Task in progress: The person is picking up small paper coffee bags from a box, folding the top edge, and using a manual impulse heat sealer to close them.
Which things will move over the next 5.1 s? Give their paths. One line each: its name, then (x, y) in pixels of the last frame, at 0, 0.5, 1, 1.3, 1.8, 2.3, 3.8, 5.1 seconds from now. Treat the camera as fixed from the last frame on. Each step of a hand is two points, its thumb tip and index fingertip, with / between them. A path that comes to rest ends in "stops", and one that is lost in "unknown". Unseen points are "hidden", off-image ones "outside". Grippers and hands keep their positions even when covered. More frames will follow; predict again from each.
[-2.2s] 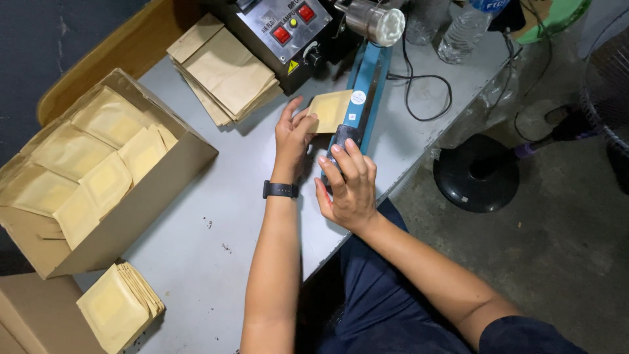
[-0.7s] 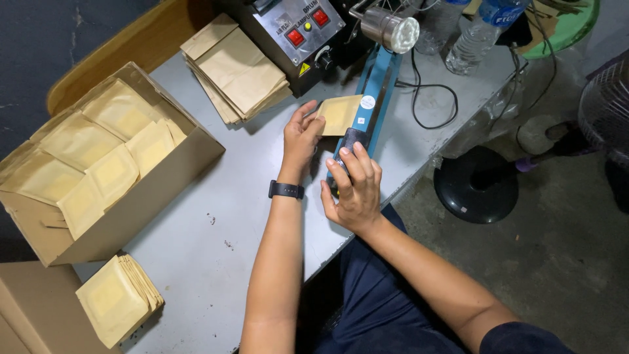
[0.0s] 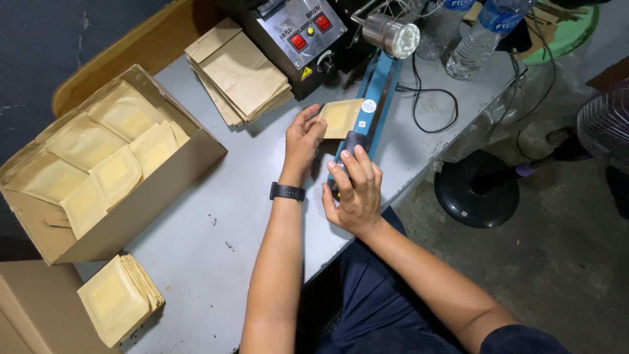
small tan paper coffee bag: (340, 119) (340, 118) (344, 117) (342, 115) (263, 150) (205, 200) (218, 220) (214, 221)
left hand: (324, 122)/(317, 107) (323, 122)/(317, 107) (326, 121)/(319, 105) (325, 120)/(313, 100) (259, 172)/(248, 149) (204, 208)/(196, 200) (188, 205)/(202, 221) (182, 207)/(186, 207)
right hand: (325, 183)/(327, 163) (325, 184)/(327, 163) (324, 185)/(330, 162) (320, 191)/(329, 163) (283, 187)/(296, 154) (203, 171)/(208, 179) (212, 183)/(223, 199) (203, 195)/(216, 200)

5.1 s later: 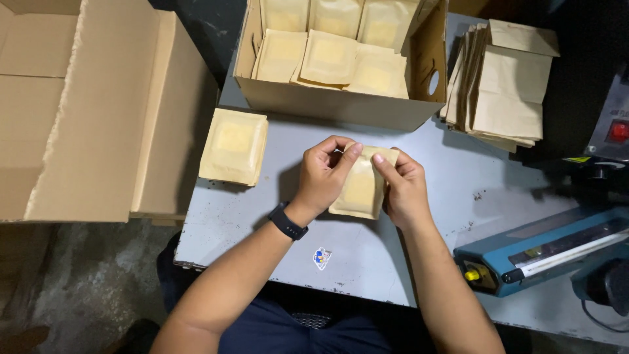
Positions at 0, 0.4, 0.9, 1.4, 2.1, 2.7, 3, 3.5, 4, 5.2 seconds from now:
small tan paper coffee bag: (363, 182) (360, 188) (368, 185) (367, 185) (370, 183) (367, 179) (366, 182) (364, 179) (372, 164) (313, 156)
left hand: (359, 147)/(358, 149) (366, 151)/(364, 157) (369, 154)/(361, 168) (380, 164)/(366, 175) (369, 158)/(359, 176) (360, 151)/(359, 169) (358, 150)/(362, 165) (349, 142)/(356, 159) (384, 186)/(366, 158) (360, 192)/(332, 152)
right hand: (378, 154)/(380, 167) (374, 153)/(376, 175) (399, 148)/(387, 173) (399, 149)/(390, 174) (386, 152)/(386, 172) (378, 153)/(382, 167) (401, 149)/(390, 169) (397, 148)/(386, 165) (403, 150)/(389, 159) (377, 156)/(375, 144)

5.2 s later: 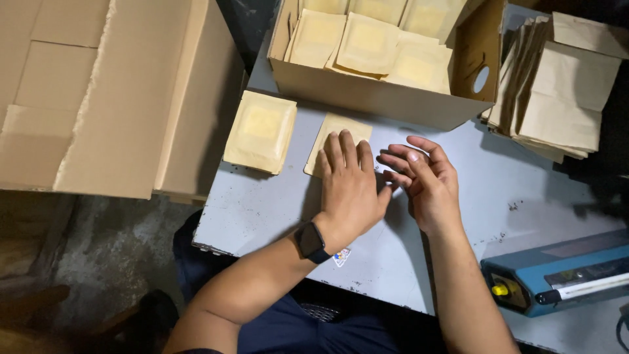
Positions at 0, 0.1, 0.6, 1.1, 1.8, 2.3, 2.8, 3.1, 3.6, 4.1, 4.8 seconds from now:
small tan paper coffee bag: (338, 148) (335, 149) (322, 148) (315, 147) stops
small tan paper coffee bag: (367, 44) (367, 44) (367, 44) (367, 44) (367, 44) (367, 44) (364, 50) (369, 51) (368, 47) (440, 73) (385, 162)
left hand: (387, 191)/(362, 146) (390, 193)/(358, 145) (381, 183)/(343, 144) (375, 178)/(335, 142) (373, 174)/(338, 138) (396, 119)/(377, 101) (388, 60)/(370, 46) (384, 58)/(369, 50) (376, 56)/(364, 42) (425, 23)/(422, 25) (406, 122)/(401, 115)
right hand: (412, 154)/(409, 140) (411, 154)/(409, 140) (409, 156)/(405, 141) (408, 156)/(404, 142) (408, 156)/(403, 143) (407, 153)/(403, 142) (406, 153)/(402, 142) (402, 152)/(399, 143) (401, 152)/(398, 145) (421, 145)/(407, 141) (394, 161)/(396, 155)

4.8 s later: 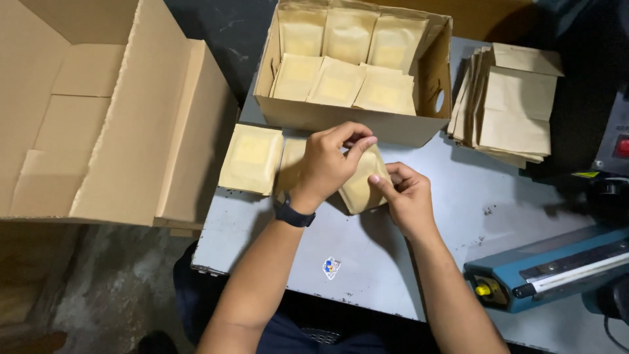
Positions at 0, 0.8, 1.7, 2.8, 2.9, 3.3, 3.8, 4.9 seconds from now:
small tan paper coffee bag: (364, 177) (381, 184) (403, 171) (433, 186) (440, 191) (501, 220) (587, 253) (571, 247)
blue heat sealer lever with black handle: (617, 292) (617, 292) (617, 292) (617, 292) (617, 292) (617, 292) (617, 292) (617, 275)
left hand: (376, 141)/(371, 135) (385, 152)/(386, 149) (395, 163)/(392, 151) (425, 215)/(419, 185) (430, 220)/(427, 188) (472, 239)/(501, 213) (542, 244)/(591, 259) (536, 245)/(571, 256)
right hand: (374, 177)/(375, 172) (398, 160)/(393, 171) (421, 152)/(416, 169) (424, 243)/(436, 230) (422, 265)/(430, 254) (432, 295)/(430, 291) (441, 297)/(438, 295) (526, 286)/(601, 292)

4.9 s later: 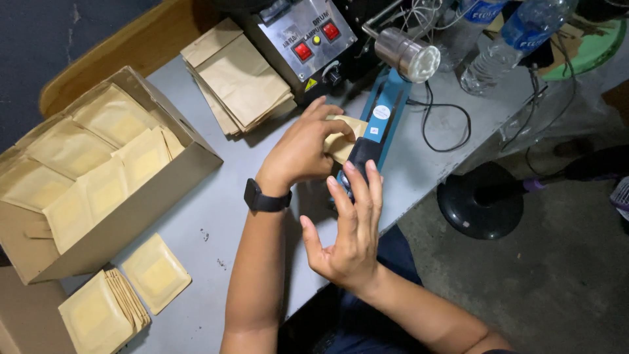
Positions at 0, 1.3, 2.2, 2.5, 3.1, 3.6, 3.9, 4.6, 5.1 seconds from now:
left hand: (329, 157)/(351, 143) (327, 154)/(352, 138) (340, 139)/(333, 110) (332, 126)/(324, 116) (331, 128)/(322, 115) (330, 132)/(325, 117) (331, 133)/(331, 117) (334, 136)/(337, 122) (334, 138)/(341, 125)
right hand: (307, 217)/(333, 180) (317, 220)/(335, 188) (321, 210)/(330, 187) (322, 210)/(330, 187) (319, 214)/(328, 190) (318, 214)/(327, 190) (317, 214)/(326, 188) (318, 213)/(323, 188) (319, 213)/(318, 189)

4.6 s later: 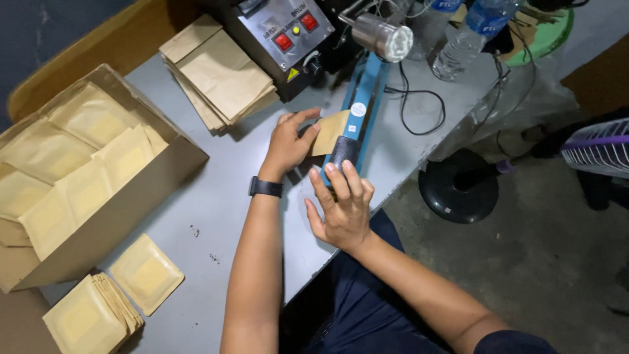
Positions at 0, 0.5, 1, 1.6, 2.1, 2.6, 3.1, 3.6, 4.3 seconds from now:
small tan paper coffee bag: (328, 133) (329, 132) (328, 132) (329, 132) (328, 134) (317, 139) (307, 159) (306, 112) (325, 120)
left hand: (316, 126)/(319, 113) (317, 127)/(322, 115) (319, 126)/(323, 115) (318, 128)/(323, 114) (317, 126)/(323, 109) (304, 115)/(309, 104) (300, 167)/(304, 128) (296, 113)/(301, 113) (312, 124)/(317, 115)

